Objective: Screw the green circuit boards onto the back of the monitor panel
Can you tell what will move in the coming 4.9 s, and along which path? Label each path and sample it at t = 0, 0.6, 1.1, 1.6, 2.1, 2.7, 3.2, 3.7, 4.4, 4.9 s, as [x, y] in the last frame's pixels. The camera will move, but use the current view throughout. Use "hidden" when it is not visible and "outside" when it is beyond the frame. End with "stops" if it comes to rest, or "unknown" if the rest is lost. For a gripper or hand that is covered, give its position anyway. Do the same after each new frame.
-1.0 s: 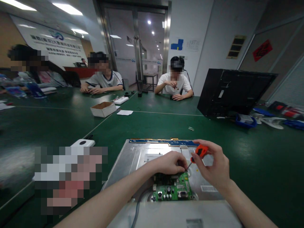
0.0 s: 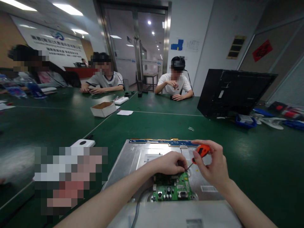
orange and black screwdriver: [198, 155] [195, 151] [197, 155] [193, 151] [196, 154] [198, 156] [192, 152] [196, 155] stops

